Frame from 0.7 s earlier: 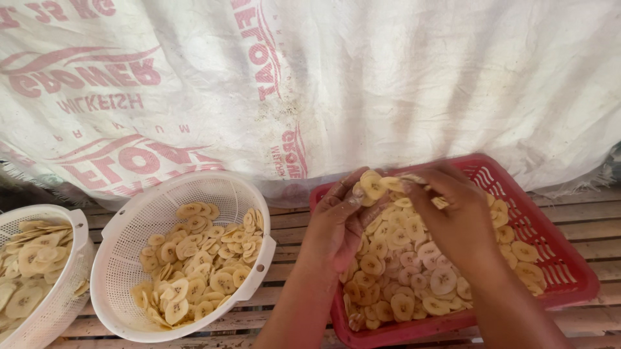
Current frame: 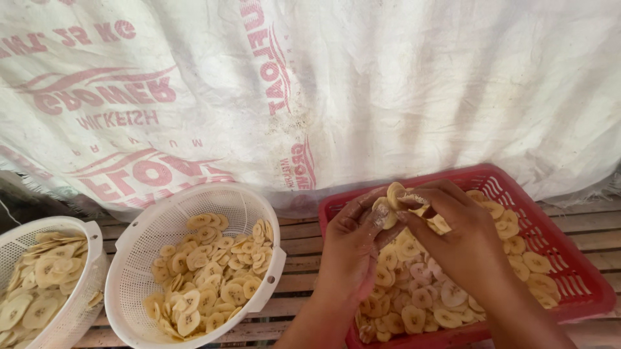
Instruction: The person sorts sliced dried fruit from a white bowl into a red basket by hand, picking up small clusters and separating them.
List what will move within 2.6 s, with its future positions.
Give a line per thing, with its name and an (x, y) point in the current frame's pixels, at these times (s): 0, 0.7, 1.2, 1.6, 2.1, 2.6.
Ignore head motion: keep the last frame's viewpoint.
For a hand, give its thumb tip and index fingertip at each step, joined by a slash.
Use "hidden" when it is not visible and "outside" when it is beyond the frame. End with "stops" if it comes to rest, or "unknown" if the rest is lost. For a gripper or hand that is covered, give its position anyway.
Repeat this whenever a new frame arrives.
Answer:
small cluster of banana slices: (390, 204) (382, 202) (398, 207) (404, 211) (381, 203) (382, 202)
handful of banana slices: (435, 221) (451, 216) (441, 223) (446, 226) (469, 210) (492, 199)
left hand: (382, 205)/(390, 189) (376, 207)/(378, 192) (396, 223)/(398, 204) (408, 225)/(406, 206) (373, 206)/(374, 196) (378, 206)/(388, 192)
right hand: (404, 215)/(406, 192) (420, 208)/(419, 197) (410, 215)/(413, 200) (415, 216)/(414, 195) (441, 205)/(431, 188) (456, 190)/(454, 177)

